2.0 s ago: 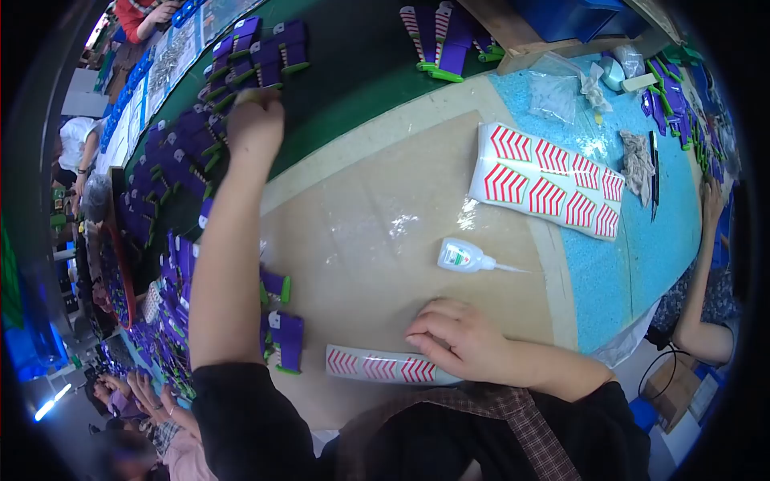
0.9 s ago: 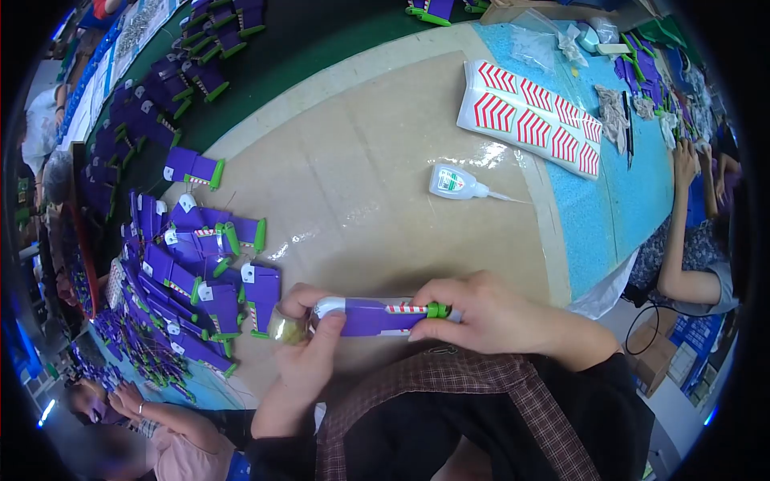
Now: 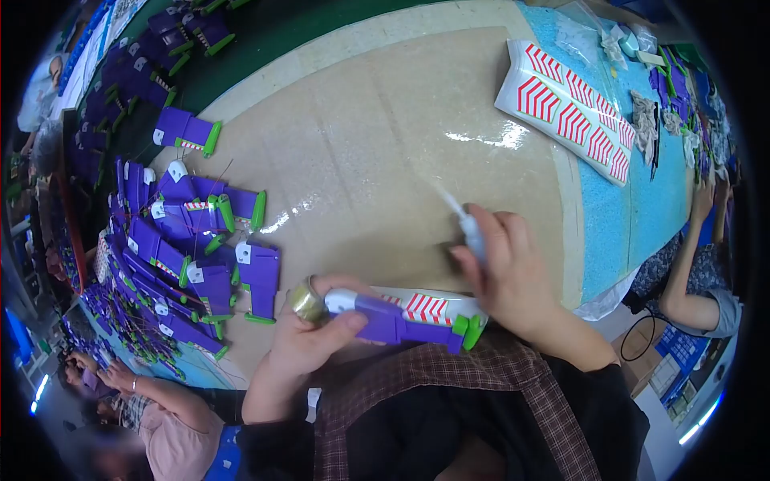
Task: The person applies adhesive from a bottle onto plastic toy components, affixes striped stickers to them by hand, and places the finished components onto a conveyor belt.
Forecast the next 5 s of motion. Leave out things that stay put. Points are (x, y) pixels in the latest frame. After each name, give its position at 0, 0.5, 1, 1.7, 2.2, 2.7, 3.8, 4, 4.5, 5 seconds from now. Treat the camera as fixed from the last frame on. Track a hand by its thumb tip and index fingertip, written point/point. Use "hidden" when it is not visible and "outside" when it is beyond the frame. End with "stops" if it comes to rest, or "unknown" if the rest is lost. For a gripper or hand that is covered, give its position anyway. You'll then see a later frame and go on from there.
white glue bottle: (473, 236) (534, 253) (542, 305) (551, 326) (559, 296) (466, 166) stops
purple toy wing: (397, 322) (398, 262) (399, 267) (400, 267) (403, 260) (411, 281) (380, 280) (379, 275) (387, 279) (453, 350)
white sticker backing strip: (431, 309) (431, 309) (431, 309) (431, 309) (431, 309) (431, 309) (412, 324) (409, 325) (420, 321) (420, 321)
red-striped chevron sticker: (427, 308) (427, 308) (427, 308) (427, 308) (427, 308) (427, 308) (433, 326) (430, 326) (471, 355) (454, 316)
left hand: (363, 310)/(366, 285) (366, 269)/(363, 248) (362, 278)/(356, 252) (372, 283)/(362, 256) (374, 291)/(382, 291) (389, 274)/(395, 261) (366, 294)/(343, 274) (365, 293)/(343, 273) (379, 296)/(360, 274) (452, 349)/(450, 313)
right hand: (463, 254)/(478, 208) (511, 270)/(508, 236) (509, 332)/(533, 275) (522, 371)/(550, 307) (529, 333)/(555, 269) (472, 301)/(475, 243) (450, 329)/(444, 313) (452, 329)/(442, 315) (480, 337)/(473, 330) (471, 304)/(469, 300)

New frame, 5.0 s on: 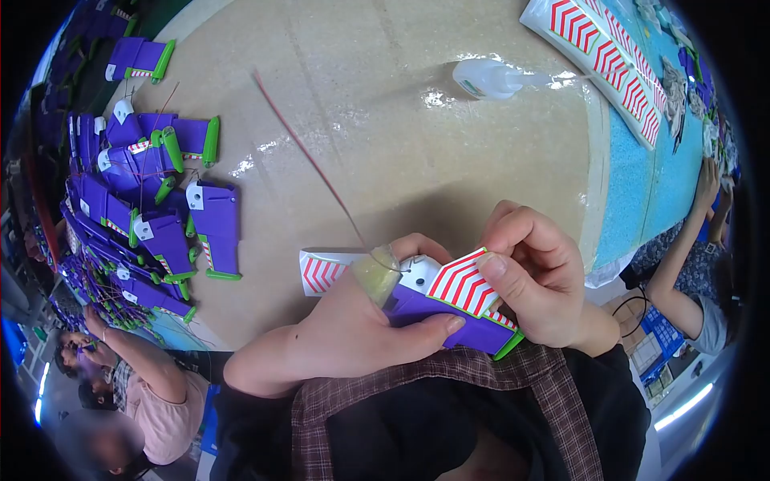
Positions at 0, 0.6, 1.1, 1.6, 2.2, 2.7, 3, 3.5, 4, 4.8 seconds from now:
white glue bottle: (487, 79) (487, 79) (487, 79) (487, 79) (487, 79) (479, 100) (594, 281) (597, 277) (601, 272) (501, 97)
purple toy wing: (450, 315) (425, 277) (366, 165) hidden hidden hidden hidden hidden hidden hidden
purple toy wing: hidden hidden hidden hidden (406, 208) (373, 196) (369, 211) (381, 209) (379, 179) (409, 238)
red-striped chevron sticker: (463, 283) (455, 243) (338, 144) hidden hidden hidden hidden hidden hidden hidden
left hand: (456, 326)/(455, 276) (403, 269)/(416, 232) (383, 157)/(390, 120) unknown
right hand: (487, 269)/(486, 263) (470, 329)/(486, 307) (464, 189)/(444, 174) (446, 199)/(452, 192) (426, 251)/(421, 200) (502, 110)/(497, 64) (553, 331)/(597, 243) unknown

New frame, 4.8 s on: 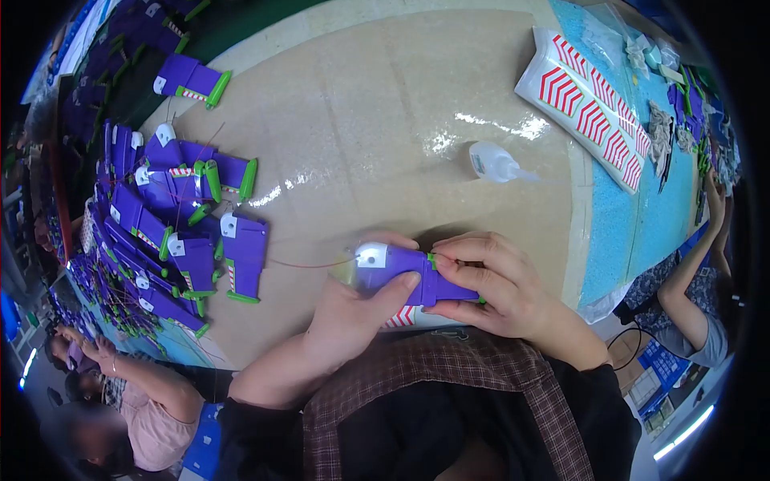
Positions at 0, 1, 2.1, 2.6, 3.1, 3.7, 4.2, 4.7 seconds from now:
purple toy wing: (415, 275) (359, 269) (440, 345) (435, 349) (426, 328) (348, 211) outside outside
white sticker backing strip: (415, 319) (376, 312) (422, 311) stops
red-striped chevron sticker: (401, 316) (386, 308) (445, 316) (445, 331) (423, 280) hidden hidden hidden
left hand: (409, 274)/(407, 250) (339, 283)/(317, 258) (441, 349)/(444, 307) (444, 365)/(438, 321) (391, 290)/(406, 269) (362, 195)/(370, 170) outside (365, 196)/(384, 129)
right hand: (441, 308)/(445, 268) (407, 322)/(410, 299) (460, 305)/(464, 299) (457, 320)/(459, 317) (463, 349)/(463, 306) (443, 246)/(436, 242) (444, 256)/(447, 247) (433, 268)/(424, 208)

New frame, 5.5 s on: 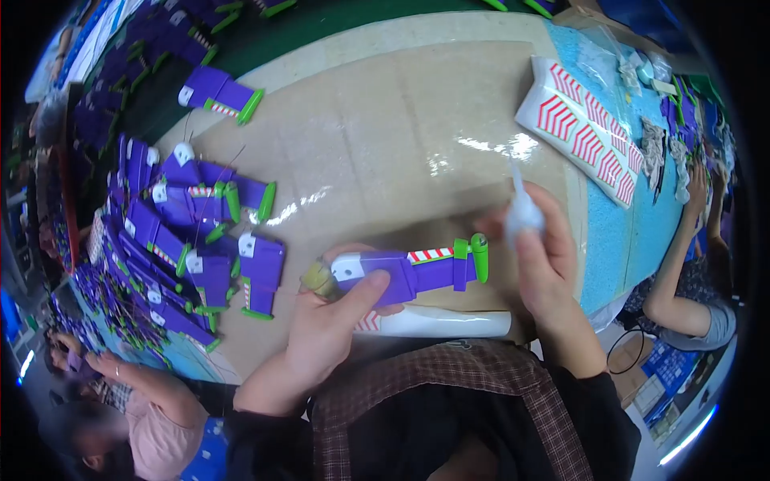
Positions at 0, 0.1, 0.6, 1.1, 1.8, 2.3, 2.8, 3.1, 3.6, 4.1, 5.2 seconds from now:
white glue bottle: (523, 216) (533, 272) (545, 342) (551, 326) (450, 193) stops
purple toy wing: (407, 272) (398, 276) (410, 291) (416, 262) (424, 304) (289, 275) (340, 275) (353, 271) (384, 273) (425, 350) (412, 348)
white sticker backing strip: (433, 322) (433, 322) (433, 322) (433, 322) (433, 322) (377, 334) (377, 345) (382, 314) (386, 304) (389, 294) (389, 294)
red-striped chevron sticker: (367, 321) (367, 321) (367, 321) (367, 321) (367, 321) (367, 321) (364, 347) (383, 315) (404, 313) (432, 326) (416, 314)
left hand: (382, 278)/(375, 250) (376, 284)/(369, 256) (385, 299)/(379, 270) (382, 296)/(391, 296) (408, 296)/(416, 287) (279, 289)/(265, 266) (314, 274)/(304, 249) (326, 267)/(321, 242) (361, 270)/(360, 248) (431, 358)/(431, 320) (395, 324)/(399, 299)
right hand: (504, 239)/(510, 194) (514, 305)/(531, 250) (515, 382)/(549, 325) (530, 375)/(551, 311) (461, 330)/(470, 286) (388, 319)/(396, 283) (389, 345)/(387, 333) (416, 328)/(405, 315) (437, 332)/(424, 329) (451, 313)/(454, 303) (468, 366)/(473, 311)

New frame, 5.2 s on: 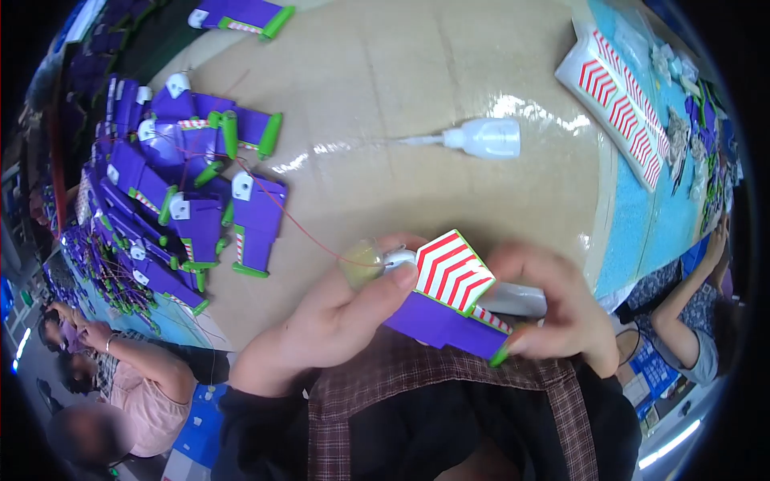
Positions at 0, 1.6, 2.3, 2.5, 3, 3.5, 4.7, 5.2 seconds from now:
white glue bottle: (486, 138) (486, 138) (486, 138) (486, 138) (486, 138) (486, 138) (604, 339) (617, 291)
purple toy wing: hidden outside (410, 284) (434, 285) (453, 300) (393, 277) (448, 250) (446, 228)
white sticker backing strip: (511, 299) (640, 318) (728, 185) (695, 166) hidden hidden hidden hidden
left hand: (423, 284)/(427, 254) outside (396, 287)/(368, 258) (414, 287)/(382, 255) (433, 307)/(413, 272) (363, 289)/(347, 266) (422, 268)/(412, 228) (412, 265)/(428, 266)
right hand: (509, 340)/(516, 273) (625, 329)/(633, 306) (666, 180)/(660, 173) (687, 175)/(695, 191) (625, 292)/(625, 298) (472, 305)/(472, 259) (565, 378)/(606, 316) (583, 320)/(614, 257)

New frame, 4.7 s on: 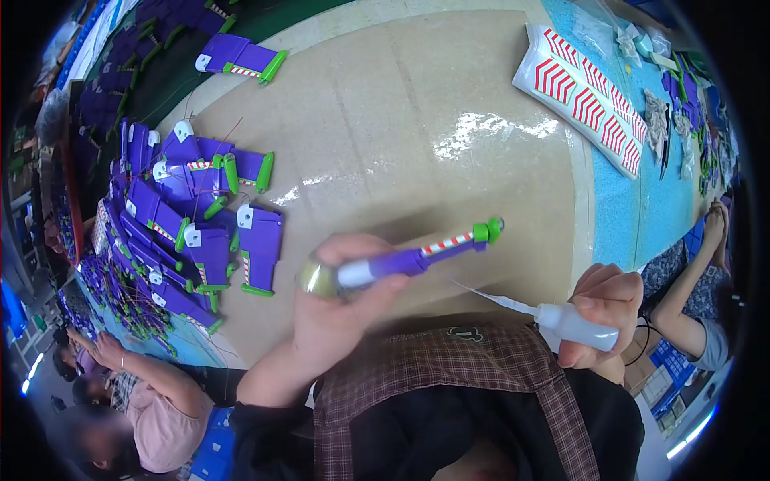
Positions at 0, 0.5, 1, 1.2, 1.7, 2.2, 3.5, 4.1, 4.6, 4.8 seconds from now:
white glue bottle: (576, 327) (584, 278) (489, 143) stops
purple toy wing: (415, 257) (412, 238) (424, 264) (443, 266) (420, 257) (405, 267) (461, 306) (453, 320) (407, 271) (390, 269)
white sticker backing strip: hidden hidden hidden hidden (579, 102) (419, 317) (379, 268) stops
red-striped chevron sticker: hidden hidden hidden hidden hidden hidden (508, 269) (459, 293) (440, 262) (426, 277)
left hand: (393, 275)/(382, 241) (388, 274)/(394, 272) (405, 252)/(413, 244) (435, 262)/(434, 244) (407, 259)/(400, 230) (364, 264)/(353, 227) (450, 306)/(451, 267) (461, 324)/(457, 284) (393, 270)/(400, 230) (389, 274)/(374, 220)
right hand: (541, 369)/(574, 304) (552, 310)/(577, 246) (479, 293)/(490, 232) (462, 300)/(469, 249) (582, 119)/(597, 89) (438, 298)/(430, 282) (522, 263)/(522, 253) (475, 286)/(474, 267) (455, 324)/(474, 299) (433, 299)/(444, 284)

